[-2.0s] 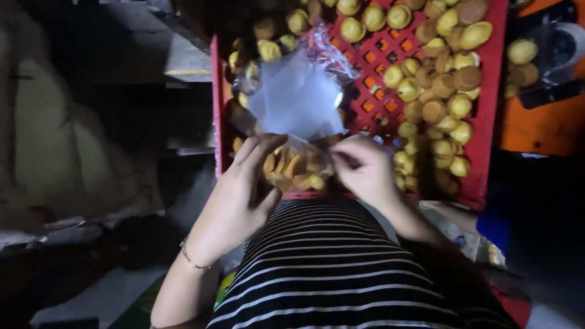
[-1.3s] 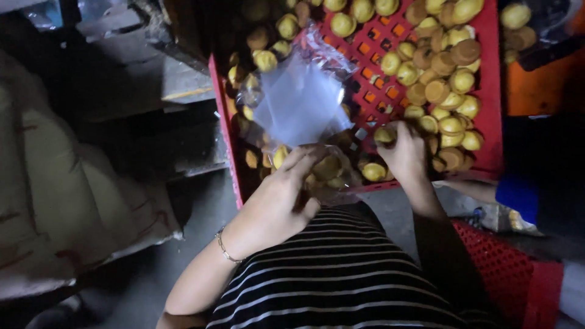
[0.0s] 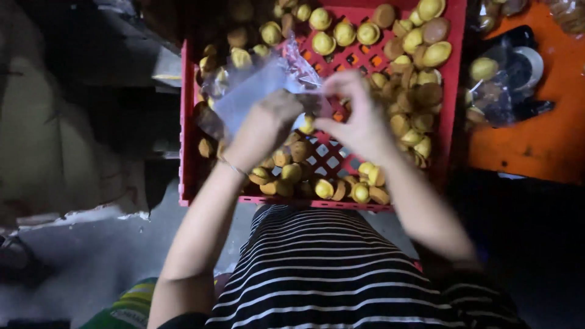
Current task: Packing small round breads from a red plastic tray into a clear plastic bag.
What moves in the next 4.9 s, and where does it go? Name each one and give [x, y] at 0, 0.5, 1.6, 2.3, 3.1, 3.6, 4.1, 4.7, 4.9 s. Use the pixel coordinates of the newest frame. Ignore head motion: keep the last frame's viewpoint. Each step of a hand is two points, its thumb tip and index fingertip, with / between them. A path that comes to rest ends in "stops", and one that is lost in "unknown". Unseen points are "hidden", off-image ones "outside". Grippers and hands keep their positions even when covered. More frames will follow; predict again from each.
clear plastic bag: [302, 110] [268, 162] [237, 143] [255, 150] [261, 139] [222, 126] [227, 120] [295, 139] [462, 69]
stack of small round breads: hidden hidden [312, 30] [326, 22] [270, 110] [197, 86] [219, 81] hidden hidden
left hand: [298, 109]/[303, 118] [239, 110]/[224, 141] [201, 113]/[223, 105] [215, 127]/[238, 114] [262, 92]/[271, 76] [198, 103]/[201, 58] [220, 87]/[224, 46] [306, 114]/[320, 100] [265, 59]/[270, 49]
right hand: [308, 123]/[323, 85] [299, 137]/[307, 143] [307, 43]/[313, 27] [315, 32]/[324, 7] [250, 107]/[238, 76] [268, 36]/[261, 21] [322, 26]/[310, 11] [326, 115]/[331, 113] [494, 45]/[491, 42]

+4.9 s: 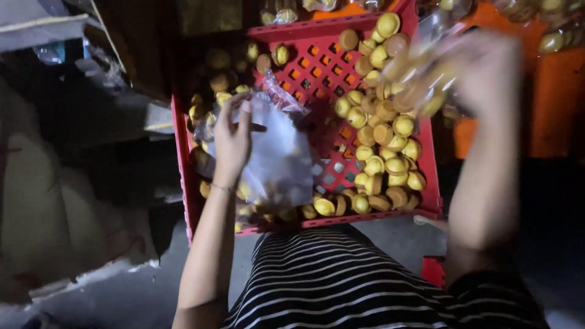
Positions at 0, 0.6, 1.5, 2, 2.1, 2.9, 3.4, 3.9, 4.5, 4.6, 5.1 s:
clear plastic bag: [425, 75] [453, 79] stops
clear plastic bag: hidden [269, 158] [249, 202] [237, 208] [244, 211] [317, 208] [301, 191] [250, 220] [260, 213] [267, 211] [298, 199]
stack of small round breads: hidden hidden hidden [395, 92] [399, 94] [380, 114] [293, 179] [252, 208] [266, 198] [270, 197] hidden
left hand: [245, 103]/[248, 92] [272, 129]/[262, 104] [241, 167]/[228, 175] [224, 177]/[234, 176] [231, 183]/[244, 180] [323, 178]/[329, 168] [322, 210]/[333, 198] [246, 229]/[252, 187] [259, 214]/[282, 176] [266, 216]/[284, 180] [313, 189]/[316, 186]
right hand: [447, 50]/[443, 48] [261, 165]/[259, 142] [302, 189]/[309, 192] [383, 96]/[415, 79] [385, 101]/[408, 83] [381, 134]/[376, 99] [303, 187]/[302, 176] [300, 156]/[294, 135] [316, 198]/[315, 179] [325, 197]/[334, 175] [312, 188]/[317, 178]

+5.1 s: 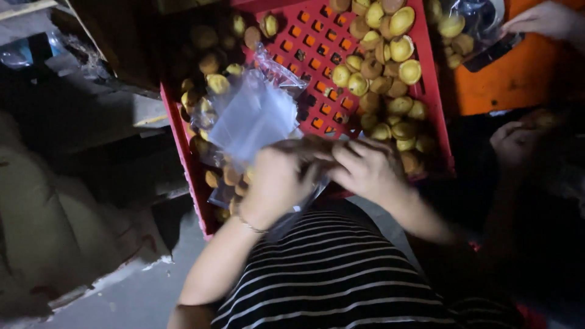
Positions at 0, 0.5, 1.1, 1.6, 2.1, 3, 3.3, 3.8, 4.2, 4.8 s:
clear plastic bag: [315, 174] [457, 71] [469, 62] [458, 33] stops
clear plastic bag: hidden hidden [344, 170] [313, 202] [281, 170] [282, 161] [303, 175] [309, 193] [286, 217] [298, 177]
stack of small round breads: hidden hidden hidden hidden [400, 129] [376, 98] [388, 75] [367, 67] [311, 150] [320, 148]
left hand: [331, 162]/[335, 158] [311, 109]/[319, 91] [351, 156]/[352, 153] [313, 166]/[308, 161] [251, 159]/[260, 155] [253, 170]/[263, 162] [266, 177]/[281, 179] [273, 211]/[288, 217] [255, 219]/[270, 211] [268, 185]/[278, 171]
right hand: [326, 162]/[331, 150] [489, 52]/[485, 53] [482, 36]/[483, 40] [317, 178]/[319, 183] [397, 153]/[399, 122] [370, 116]/[367, 91] [376, 93]/[384, 64] [357, 86]/[361, 50] [316, 157]/[311, 140] [335, 182]/[328, 168]

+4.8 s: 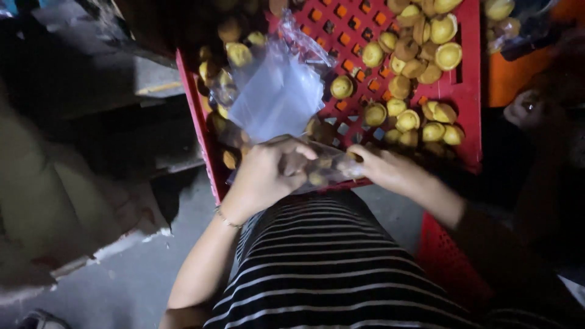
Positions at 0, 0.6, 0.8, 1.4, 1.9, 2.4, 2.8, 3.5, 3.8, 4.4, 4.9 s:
clear plastic bag: [327, 166] [309, 155] [316, 167] [349, 161] [378, 142] [360, 147] [324, 187] [325, 184] [361, 172] [441, 123] [559, 29]
stack of small round breads: [351, 136] [363, 134] [423, 114] [383, 113] [355, 112] [333, 123] hidden hidden hidden hidden hidden
left hand: [302, 175]/[314, 161] [294, 116]/[303, 118] [295, 136]/[311, 123] [324, 158]/[335, 126] [384, 171]/[387, 173] [415, 142]/[381, 141] [312, 189]/[321, 185] [324, 190]/[329, 169] [338, 184]/[347, 147] [369, 122]/[347, 77] [359, 128]/[366, 126]
right hand: [361, 172]/[353, 157] [352, 147]/[359, 112] [394, 133]/[449, 91] [331, 151]/[321, 132] [347, 141]/[370, 77] [354, 143]/[373, 111] [338, 187]/[330, 175] [375, 157]/[385, 142] [428, 134]/[439, 119] [455, 127]/[443, 101] [439, 47]/[465, 9]

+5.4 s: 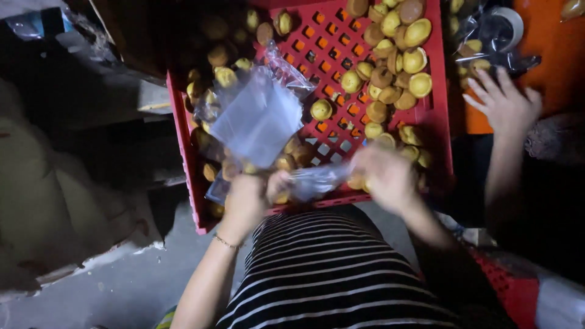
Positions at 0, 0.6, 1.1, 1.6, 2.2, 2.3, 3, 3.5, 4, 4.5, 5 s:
clear plastic bag: [315, 181] [274, 191] [288, 203] [355, 163] [355, 162] [350, 164] [322, 154] [287, 164] [284, 172] [301, 163] [343, 166]
stack of small round breads: hidden [317, 108] [357, 79] [395, 89] [396, 94] [358, 135] [310, 149] [277, 159] [278, 173] [292, 163] hidden
left hand: [289, 178]/[281, 186] [232, 185]/[250, 184] [246, 190]/[270, 189] [330, 161]/[342, 145] [347, 162]/[351, 145] [347, 161]/[353, 133] [308, 175]/[320, 129] [265, 184]/[282, 137] [272, 185]/[288, 143] [285, 184]/[296, 142] [336, 168]/[341, 155]
right hand: [357, 161]/[349, 165] [312, 123]/[315, 102] [347, 88]/[362, 63] [384, 105]/[406, 70] [378, 114]/[404, 66] [346, 158]/[348, 113] [384, 110]/[391, 96] [389, 112]/[397, 115] [300, 166]/[302, 155] [321, 116]/[331, 91] [365, 137]/[356, 117]

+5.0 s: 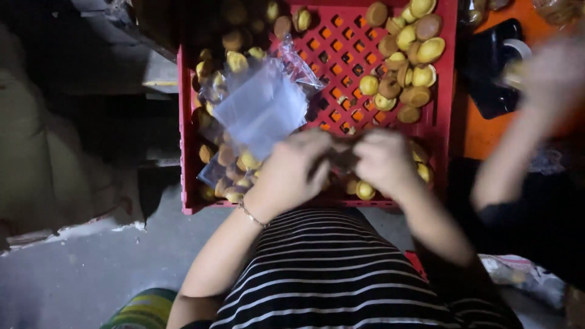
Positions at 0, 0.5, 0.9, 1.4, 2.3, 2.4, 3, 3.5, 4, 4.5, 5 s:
clear plastic bag: [340, 163] [480, 83] [482, 81] [482, 81] [482, 81] [482, 81] [482, 81] [482, 81] [482, 81] [482, 81] hidden
clear plastic bag: hidden hidden [243, 145] [250, 172] [275, 174] [265, 170] [286, 186] [297, 185] [297, 178] [290, 163] [282, 166]
stack of small round breads: hidden hidden hidden hidden hidden hidden [412, 99] [406, 81] [397, 143] [297, 168] [274, 163]
left hand: [333, 163]/[340, 152] [249, 184]/[256, 169] [242, 154]/[218, 137] [203, 161]/[212, 120] [252, 148]/[257, 144] [237, 148]/[255, 136] [265, 172]/[265, 173] [273, 179]/[280, 177] [267, 163]/[285, 152] [294, 157]/[305, 136] [271, 181]/[282, 150]
right hand: [366, 137]/[360, 116] [488, 73]/[498, 56] [264, 149]/[255, 139] [262, 143]/[260, 144] [332, 171]/[331, 158] [418, 158]/[394, 137] [402, 110]/[418, 94] [394, 92]/[429, 70] [381, 159]/[408, 134] [307, 171]/[297, 143] [349, 145]/[362, 131]

